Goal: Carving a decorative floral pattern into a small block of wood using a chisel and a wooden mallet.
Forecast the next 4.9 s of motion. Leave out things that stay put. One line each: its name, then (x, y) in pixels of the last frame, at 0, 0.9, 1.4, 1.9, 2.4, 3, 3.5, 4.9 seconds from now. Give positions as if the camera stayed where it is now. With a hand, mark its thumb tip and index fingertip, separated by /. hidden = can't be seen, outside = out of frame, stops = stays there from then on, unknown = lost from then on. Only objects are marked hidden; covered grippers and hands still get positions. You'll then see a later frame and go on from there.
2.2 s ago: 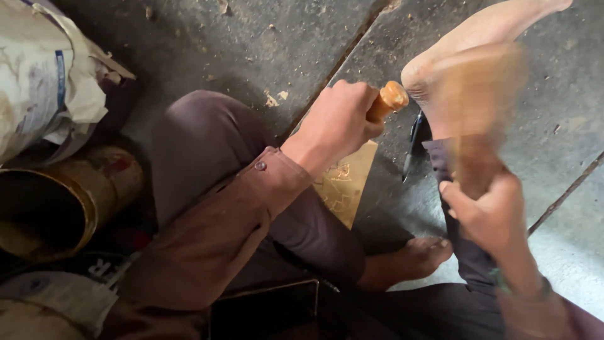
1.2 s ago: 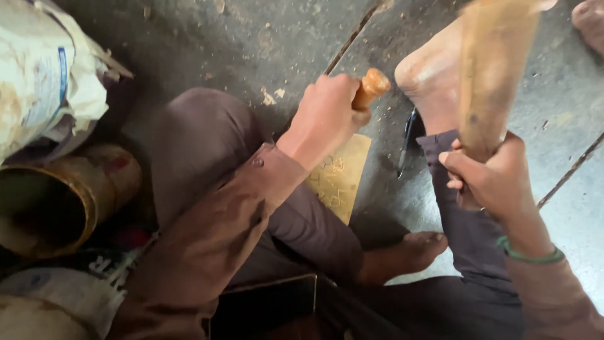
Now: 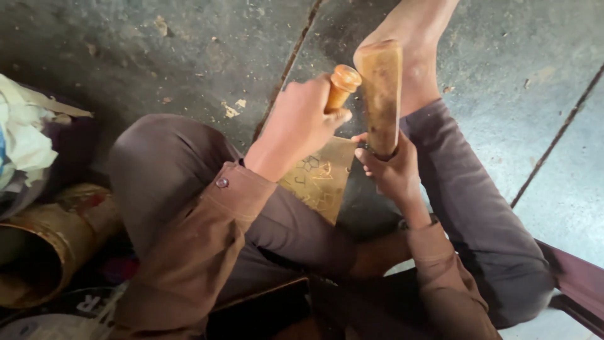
chisel with orange wooden handle: (339, 90) (342, 88) (352, 100) (361, 114) (356, 107) (352, 104) (349, 102) (340, 97)
flat wooden mallet: (382, 101) (409, 110) (418, 110) (427, 115) (463, 102) (483, 105) (506, 96) (464, 86)
left hand: (346, 113)/(331, 92) (349, 113)/(337, 91) (353, 125)/(348, 101) (359, 138)/(353, 117) (354, 133)/(345, 115) (354, 128)/(346, 107) (353, 129)/(344, 106) (343, 124)/(334, 105)
right hand: (358, 152)/(360, 140) (370, 160)/(381, 154) (376, 162)/(389, 153) (418, 162)/(431, 157) (433, 165)/(447, 147) (440, 165)/(455, 159) (448, 161)/(462, 157) (425, 150)/(436, 149)

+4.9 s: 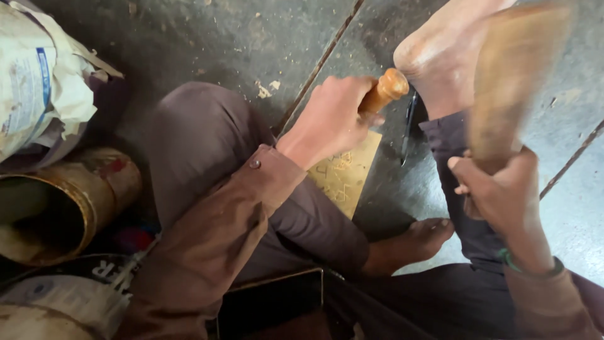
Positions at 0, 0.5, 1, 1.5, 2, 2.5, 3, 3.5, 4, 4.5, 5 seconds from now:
chisel with orange wooden handle: (381, 93) (377, 94) (374, 94) (375, 94) (396, 110) (406, 135) (405, 160) (407, 144) (403, 142) (402, 147) (409, 141)
flat wooden mallet: (508, 94) (513, 78) (543, 72) (513, 116) (462, 176) (462, 177) (447, 194) (509, 201) (485, 191) (442, 181) (497, 187)
left hand: (381, 121)/(374, 100) (377, 121)/(368, 102) (377, 119)/(366, 100) (377, 120)/(373, 97) (395, 133)/(390, 111) (397, 157)/(403, 133) (388, 178)/(407, 159) (396, 167)/(409, 139) (395, 167)/(412, 131) (391, 173)/(409, 143) (398, 166)/(415, 137)
right hand: (459, 156)/(468, 156) (457, 153)/(470, 149) (472, 142)/(484, 137) (461, 172)/(473, 168) (413, 211)/(423, 214) (411, 211)/(423, 212) (411, 224)/(426, 220) (438, 225)/(452, 224) (423, 221)/(438, 218) (426, 213)/(440, 207) (434, 216)/(442, 214)

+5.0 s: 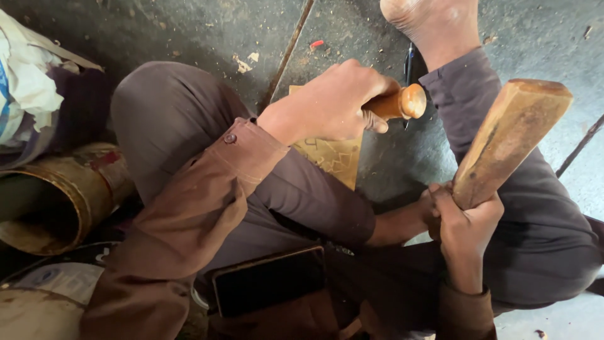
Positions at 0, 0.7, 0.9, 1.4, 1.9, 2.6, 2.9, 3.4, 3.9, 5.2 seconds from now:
chisel with orange wooden handle: (393, 104) (391, 104) (391, 103) (384, 100) (380, 103) (377, 105) (375, 106) (374, 107) (364, 23) (358, 85)
flat wooden mallet: (506, 144) (489, 148) (483, 147) (498, 135) (521, 124) (434, 132) (463, 129) (496, 130) (347, 99) (460, 120)
small wood block with floral pattern: (329, 148) (329, 148) (329, 148) (329, 148) (329, 148) (329, 148) (329, 148) (329, 148) (317, 121) (313, 140)
left hand: (384, 133)/(399, 98) (381, 134)/(396, 99) (382, 134)/(392, 101) (373, 127)/(390, 97) (369, 131)/(388, 97) (365, 134)/(368, 110) (366, 135)/(376, 105) (360, 136)/(368, 107) (364, 50)/(373, 15) (348, 113)/(352, 84)
right hand: (436, 185)/(445, 182) (426, 186)/(439, 189) (424, 187)/(436, 187) (443, 174)/(455, 176) (434, 171)/(446, 174) (430, 170)/(437, 178) (436, 170)/(443, 173) (426, 180)/(435, 178) (334, 145)/(360, 132) (393, 158)/(405, 162)

